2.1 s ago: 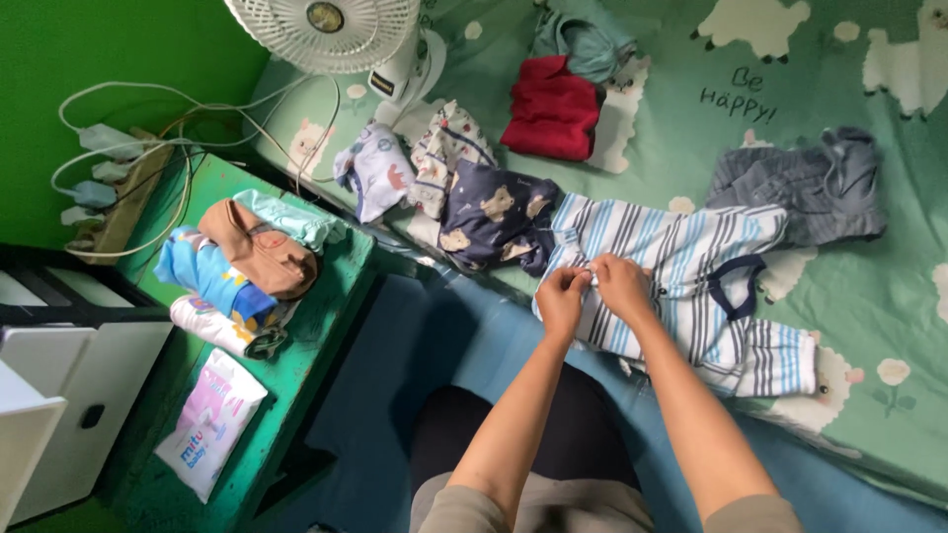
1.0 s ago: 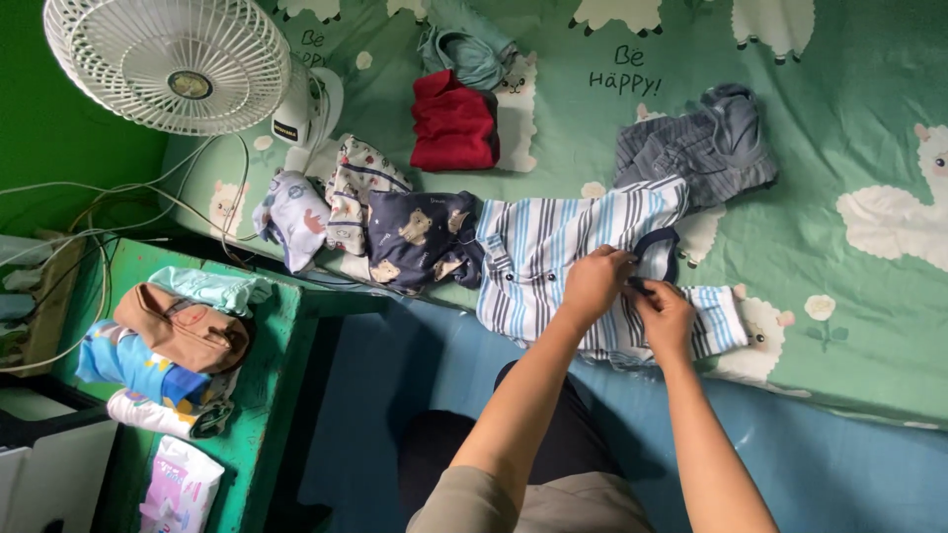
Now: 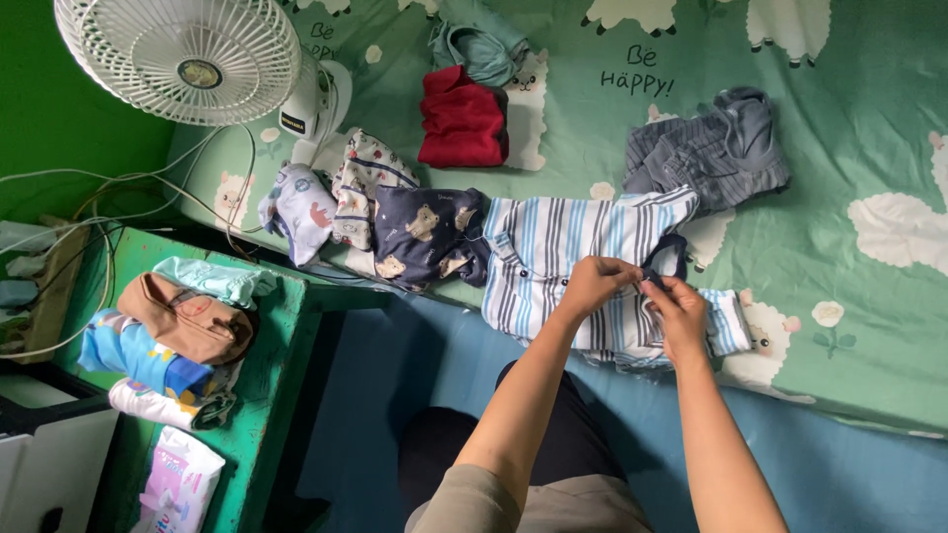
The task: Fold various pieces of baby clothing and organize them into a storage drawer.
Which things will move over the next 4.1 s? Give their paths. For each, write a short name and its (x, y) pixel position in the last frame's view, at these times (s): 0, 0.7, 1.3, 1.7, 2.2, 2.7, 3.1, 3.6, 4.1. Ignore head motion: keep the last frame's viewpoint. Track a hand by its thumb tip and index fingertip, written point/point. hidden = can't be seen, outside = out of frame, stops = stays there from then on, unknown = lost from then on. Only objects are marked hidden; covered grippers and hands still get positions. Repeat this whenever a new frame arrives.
left hand: (636, 275)/(638, 271) (637, 274)/(641, 266) (640, 274)/(641, 272) (641, 275)/(637, 273) (638, 275)/(637, 269) (639, 285)/(639, 273) (637, 286)/(637, 276) (651, 284)/(635, 281) (504, 245)/(516, 206)
right hand: (649, 286)/(650, 279) (648, 283)/(651, 275) (653, 281)/(656, 270) (653, 283)/(655, 275) (652, 280)/(659, 278) (652, 283)/(654, 274) (655, 282)/(654, 274) (663, 281)/(665, 280) (655, 246)/(686, 238)

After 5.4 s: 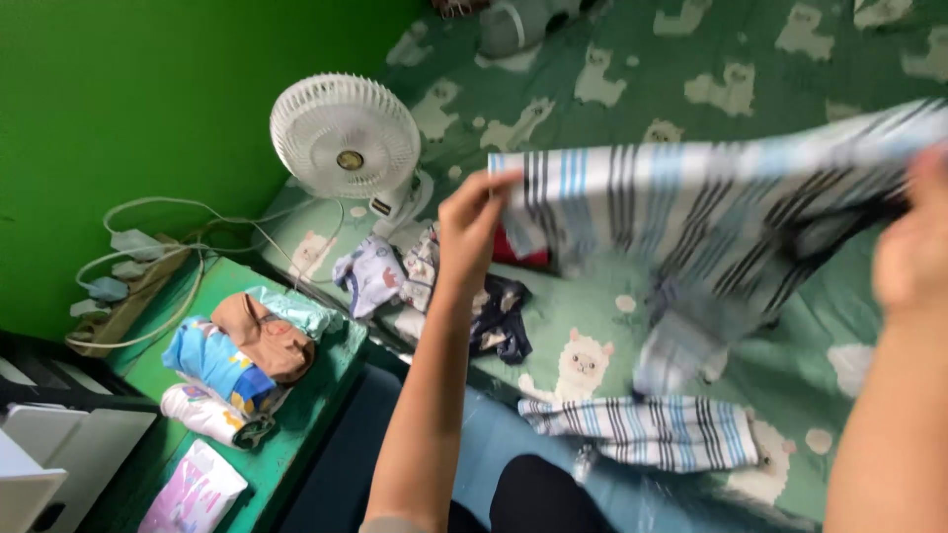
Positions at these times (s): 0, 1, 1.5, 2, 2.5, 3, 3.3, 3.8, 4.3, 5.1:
blue-and-white striped baby shirt with navy trim: (711, 215) (652, 254) (658, 268) (665, 260) (660, 258) (661, 247) (662, 247) (647, 282) (638, 285) (646, 302)
left hand: (505, 195)/(516, 177) (568, 296)/(564, 282) (641, 243)/(628, 241) (589, 292)/(591, 298) (593, 303)/(580, 299) (557, 252)/(567, 228) (554, 255)/(561, 250) (637, 240)/(635, 231) (709, 338)/(701, 303) (602, 347)/(603, 319)
right hand: (888, 209)/(897, 225) (725, 331)/(745, 325) (720, 328)/(731, 327) (708, 342)/(707, 331) (701, 343)/(693, 323) (719, 232)/(726, 234) (735, 257)/(737, 254) (700, 310)/(713, 297) (694, 337)/(698, 327) (729, 326)/(726, 312)

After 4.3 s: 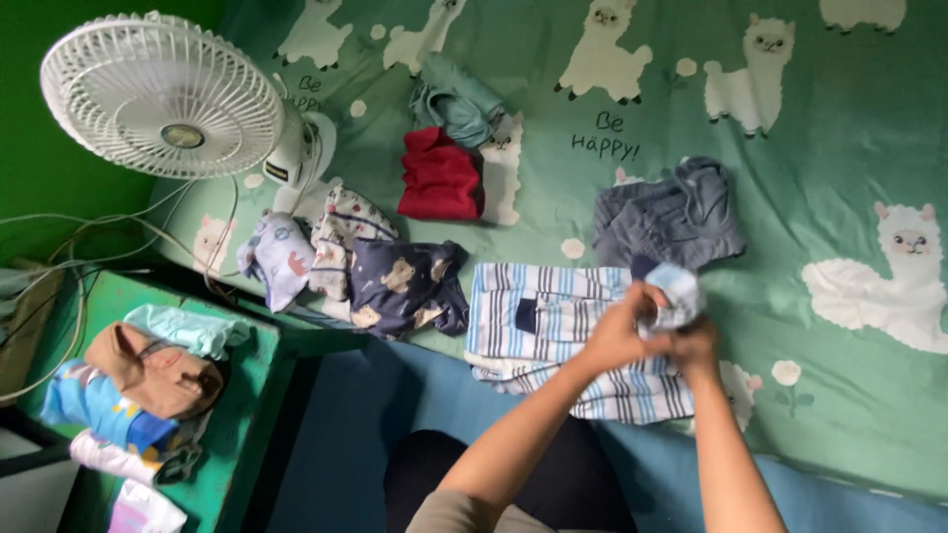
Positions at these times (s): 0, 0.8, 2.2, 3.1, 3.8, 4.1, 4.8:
blue-and-white striped baby shirt with navy trim: (575, 314) (581, 340) (568, 369) (568, 369) (568, 369) (568, 369) (557, 307)
blue-and-white striped baby pants: (622, 395) (622, 395) (619, 413) (718, 445) (624, 358) (595, 325) (578, 305)
left hand: (670, 339)/(661, 300) (556, 347)/(556, 318) (545, 351)/(540, 324) (537, 424)/(546, 401) (581, 325)/(582, 263) (550, 311)/(531, 273) (623, 384)/(620, 321)
right hand: (659, 321)/(665, 308) (697, 310)/(693, 295) (701, 401)/(709, 388) unknown

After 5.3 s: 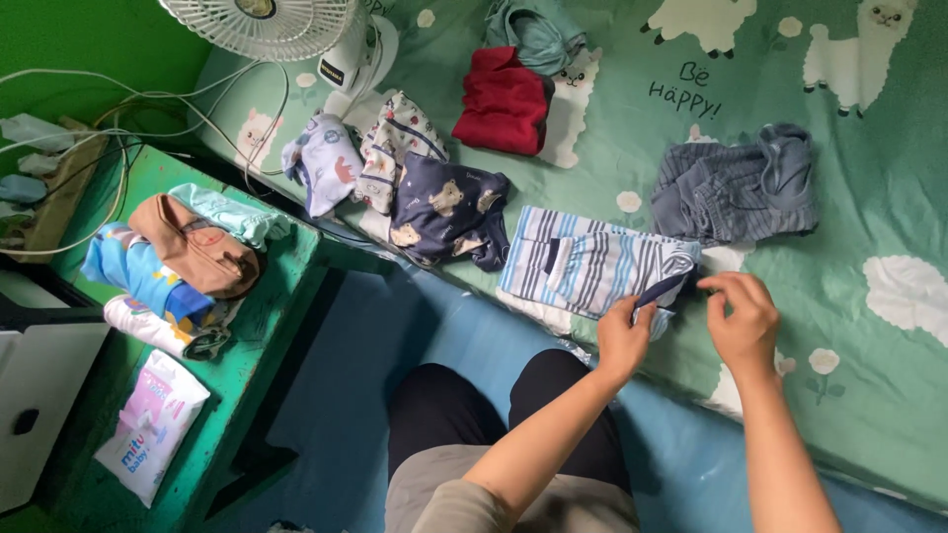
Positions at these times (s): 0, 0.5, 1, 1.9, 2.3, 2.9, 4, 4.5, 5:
blue-and-white striped baby shirt with navy trim: (600, 269) (600, 277) (615, 271) (612, 257) (592, 245) (578, 260) outside outside outside
blue-and-white striped baby pants: (600, 272) (593, 269) (620, 268) (616, 250) (607, 246) hidden hidden hidden hidden
left hand: (654, 301)/(644, 300) (640, 308)/(626, 287) (640, 335)/(625, 313) (613, 301)/(614, 280) (599, 294)/(596, 275) (584, 286)/(568, 266) outside outside outside
right hand: (704, 293)/(698, 272) (676, 289)/(652, 279) (669, 318)/(659, 295) (629, 299)/(637, 275) (610, 274)/(619, 261) (588, 289)/(596, 251) outside outside outside

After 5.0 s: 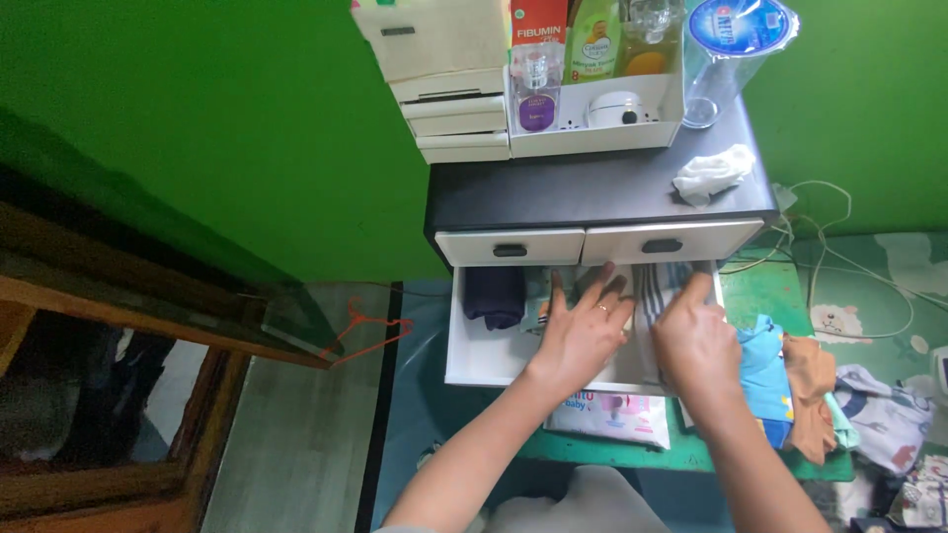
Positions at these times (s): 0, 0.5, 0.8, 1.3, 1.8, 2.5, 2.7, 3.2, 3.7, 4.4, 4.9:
blue-and-white striped baby shirt with navy trim: (659, 301) (642, 278) (649, 294) (642, 295) (625, 309) (632, 295) (631, 291) (646, 283) (676, 304) hidden hidden
left hand: (621, 337)/(624, 301) (611, 325)/(616, 290) (576, 324)/(575, 293) (537, 327)/(518, 292) (581, 342)/(587, 300) (564, 331)/(605, 286) (571, 335)/(608, 283) (636, 313)/(642, 265) (635, 305)/(654, 277) outside (933, 519)/(926, 475)
right hand: (679, 297)/(699, 284) (639, 265)/(665, 270) (651, 258)/(688, 236) (660, 265)/(663, 258) (642, 278)/(643, 281) (635, 272)/(651, 266) (626, 298)/(644, 307) (640, 310)/(649, 295) (673, 329)/(705, 283) outside outside

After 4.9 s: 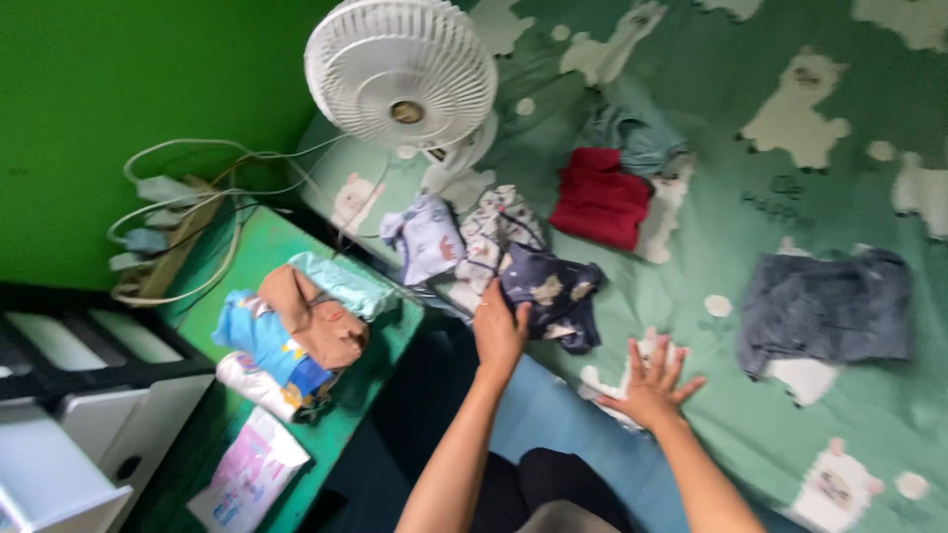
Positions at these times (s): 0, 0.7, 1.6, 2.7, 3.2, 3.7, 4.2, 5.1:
navy bear-print baby shirt: (551, 293) (608, 352) (664, 372) (636, 332) (638, 327) (654, 338) (647, 347) (647, 347)
navy bear-print baby pants: hidden hidden hidden (686, 363) (698, 347) (590, 263) (639, 336) (688, 324)
left hand: (525, 304)/(495, 281) (624, 385)/(616, 363) (643, 360)/(660, 357) (546, 310)/(529, 287) (712, 378)/(734, 335) (570, 296)/(574, 271) (621, 343)/(612, 311) (641, 311)/(644, 284)
right hand: (596, 404)/(634, 339) (627, 423)/(646, 373) (711, 365)/(716, 345) (734, 371)/(748, 377) (685, 417)/(698, 400) (718, 382)/(729, 381) (675, 414)/(691, 384) (707, 336)/(708, 299)

